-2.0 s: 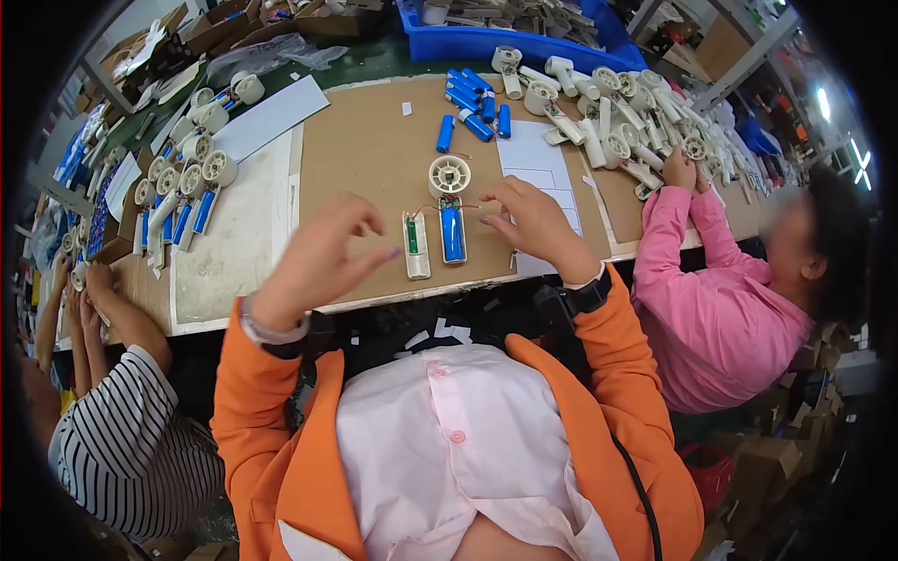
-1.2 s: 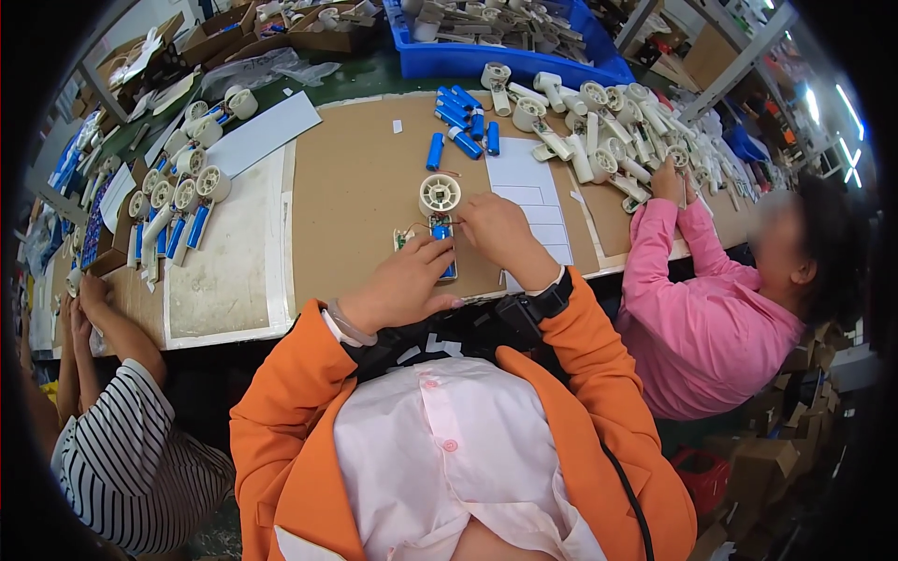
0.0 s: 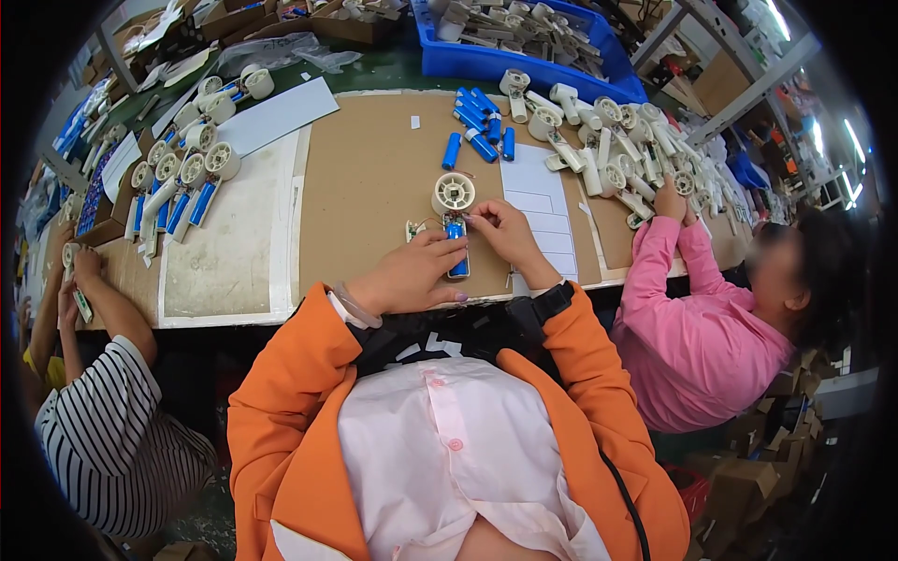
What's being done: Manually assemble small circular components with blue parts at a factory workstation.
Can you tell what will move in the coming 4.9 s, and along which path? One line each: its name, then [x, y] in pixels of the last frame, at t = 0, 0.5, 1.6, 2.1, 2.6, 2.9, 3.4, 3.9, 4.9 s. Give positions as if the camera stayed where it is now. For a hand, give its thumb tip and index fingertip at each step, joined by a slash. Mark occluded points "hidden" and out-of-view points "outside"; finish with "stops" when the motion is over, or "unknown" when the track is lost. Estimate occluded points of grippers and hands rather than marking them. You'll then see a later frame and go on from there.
white fan housing with blue battery: [455, 223] [454, 224] [454, 223] [450, 225] [433, 227] [422, 218] [411, 220] [409, 217] [405, 216]
left hand: [459, 299]/[463, 253] [456, 298]/[463, 253] [457, 236]/[458, 211] [453, 227]/[455, 219] [447, 223]/[455, 216] [436, 219]/[448, 214] [416, 221]/[429, 216] [424, 218]/[434, 210] [429, 214]/[439, 201]
right hand: [471, 219]/[473, 216] [467, 220]/[465, 214] [475, 224]/[476, 217] [467, 239]/[474, 226] [445, 287]/[454, 255] [431, 282]/[427, 250] [432, 283]/[428, 254] [434, 280]/[429, 255] [436, 276]/[429, 250]

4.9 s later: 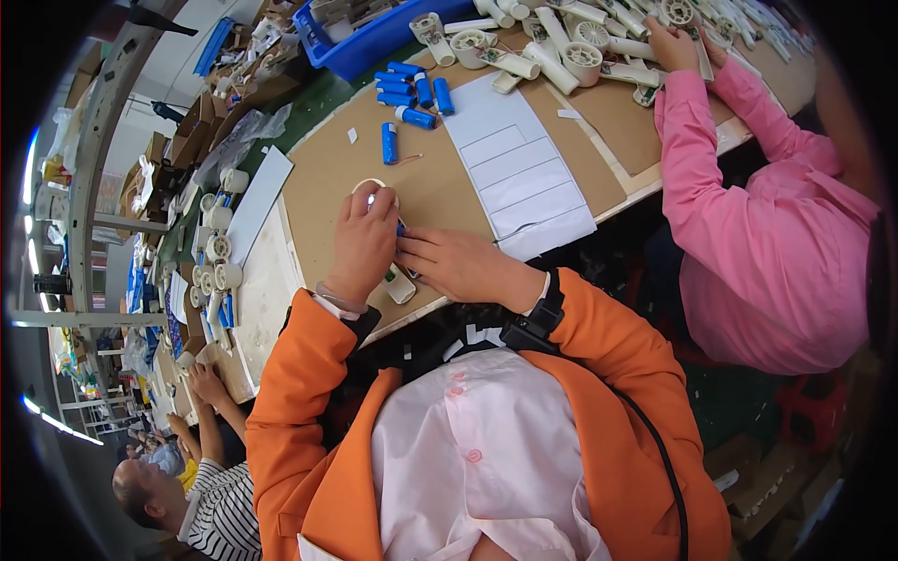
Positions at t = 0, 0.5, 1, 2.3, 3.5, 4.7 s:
white fan housing with blue battery: [393, 222] [389, 218] [383, 224] [400, 222] [239, 300] [239, 300]
left hand: [389, 221]/[392, 203] [380, 220]/[386, 208] [374, 225]/[384, 213] [378, 247]/[353, 220] [254, 280]/[221, 259] [173, 514]/outside
right hand: [423, 276]/[401, 256] [424, 271]/[399, 251] [424, 273]/[400, 253] [431, 275]/[408, 256] [447, 253]/[435, 236] [517, 69]/[514, 42]

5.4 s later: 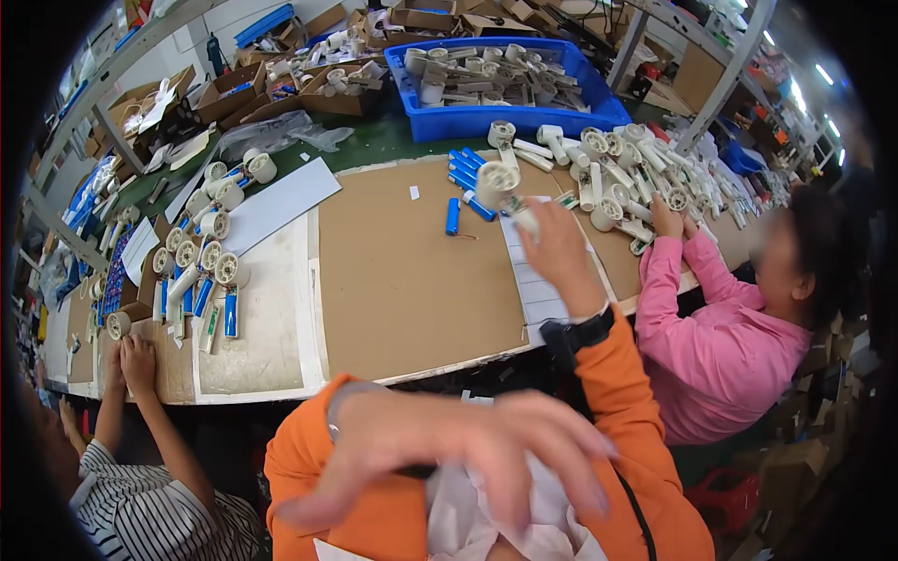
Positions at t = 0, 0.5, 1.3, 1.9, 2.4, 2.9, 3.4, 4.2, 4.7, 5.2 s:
white fan housing with round head: [508, 199] [426, 287] [438, 273] stops
white handle cover with circuit board: hidden [456, 305] [441, 310] [408, 306] [401, 322] stops
blue battery with wire lead: [452, 216] [452, 216] [452, 216] [452, 216] [469, 220] [464, 360] [444, 328] [499, 278] [484, 298] [494, 288]
left hand: [264, 511]/[550, 514] [426, 308]/[416, 282] [423, 301]/[432, 292] [416, 312]/[407, 287] [403, 321]/[395, 290] [445, 379]/[452, 338] [422, 339]/[425, 338] [492, 303]/[496, 305] [473, 311]/[480, 312] [481, 305]/[494, 298]
right hand: [522, 228]/[528, 201] [455, 306]/[454, 273] [441, 337]/[446, 305] [454, 287]/[454, 260] [459, 232]/[460, 227] [471, 339]/[461, 340] [466, 343]/[433, 316] [503, 264]/[479, 251] [484, 283]/[467, 269] [492, 265]/[475, 259]

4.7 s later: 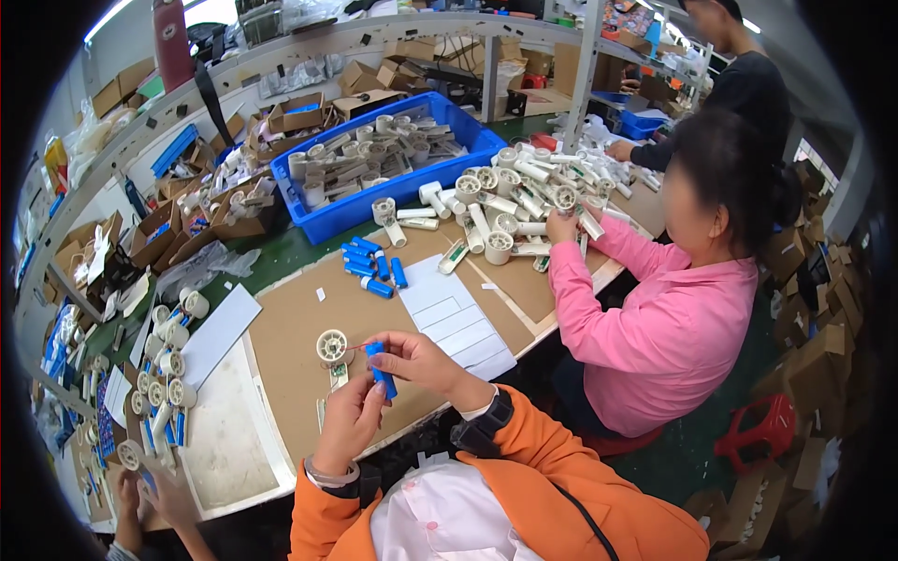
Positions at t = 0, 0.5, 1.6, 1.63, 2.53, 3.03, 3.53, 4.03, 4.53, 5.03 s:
blue battery with wire lead: [380, 370] [385, 359] [387, 358] [387, 358] [384, 361] [386, 362] [388, 363] [390, 360] [410, 356] [387, 378]
left hand: [377, 384]/[387, 382] [381, 377]/[395, 366] [378, 376]/[389, 363] [378, 377]/[388, 363] [381, 382]/[381, 379] [380, 382]/[378, 380] [385, 384]/[382, 385] [379, 385]/[378, 385] [406, 420]/[403, 419] [399, 386]/[377, 370]
right hand: [375, 358]/[361, 350] [380, 339]/[368, 338] [382, 341]/[374, 334] [383, 341]/[374, 334] [376, 361]/[375, 342] [378, 354]/[374, 340] [381, 354]/[374, 340] [391, 344]/[378, 335] [412, 326]/[384, 330] [380, 369]/[381, 352]

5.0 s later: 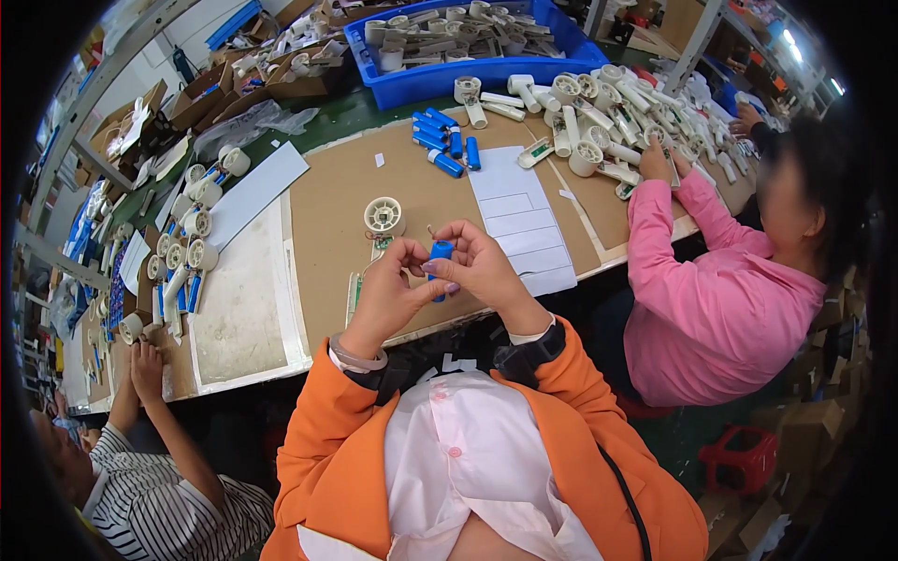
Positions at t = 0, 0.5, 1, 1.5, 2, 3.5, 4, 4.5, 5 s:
white fan housing with round head: [383, 236] [383, 236] [383, 236] [383, 236] [392, 247] [408, 249] stops
blue battery with wire lead: [439, 269] [436, 287] [426, 285] [433, 284] [434, 280] [417, 271] stops
left hand: [448, 282]/[426, 259] [449, 294]/[439, 275] [438, 282]/[429, 275] [367, 255]/[349, 189] [393, 259]/[394, 192] [402, 253]/[398, 196] [420, 266]/[402, 197] stops
right hand: [432, 258]/[435, 239] [445, 252]/[432, 241] [439, 310]/[432, 256] [444, 311]/[437, 258] [446, 308]/[436, 255] [434, 297]/[419, 251] [431, 298]/[417, 251] [431, 300]/[421, 254] [433, 306]/[420, 292]

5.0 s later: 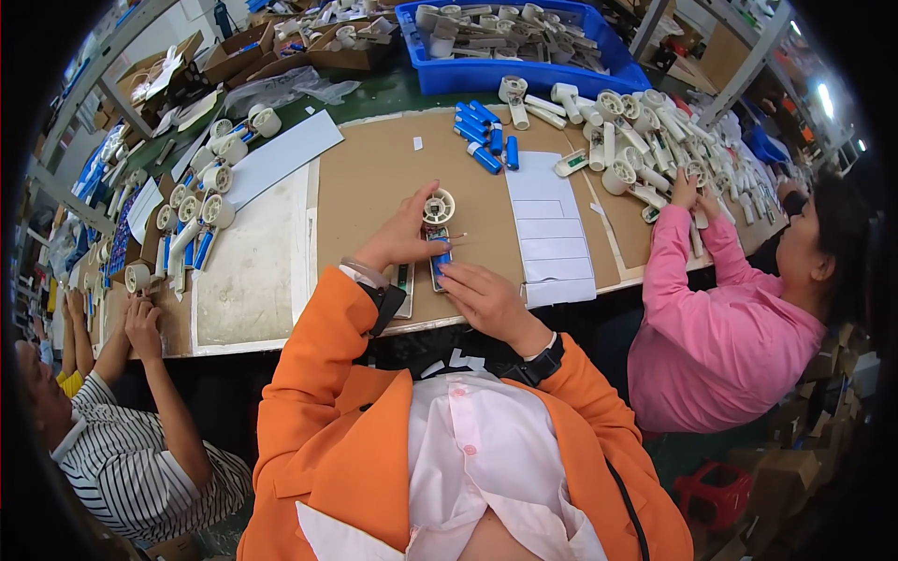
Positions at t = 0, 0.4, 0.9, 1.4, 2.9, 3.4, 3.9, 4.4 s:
right hand: [453, 296]/[444, 280] [453, 293]/[446, 277] [475, 243]/[476, 233] [464, 225]/[458, 236] [457, 234]/[458, 230] stops

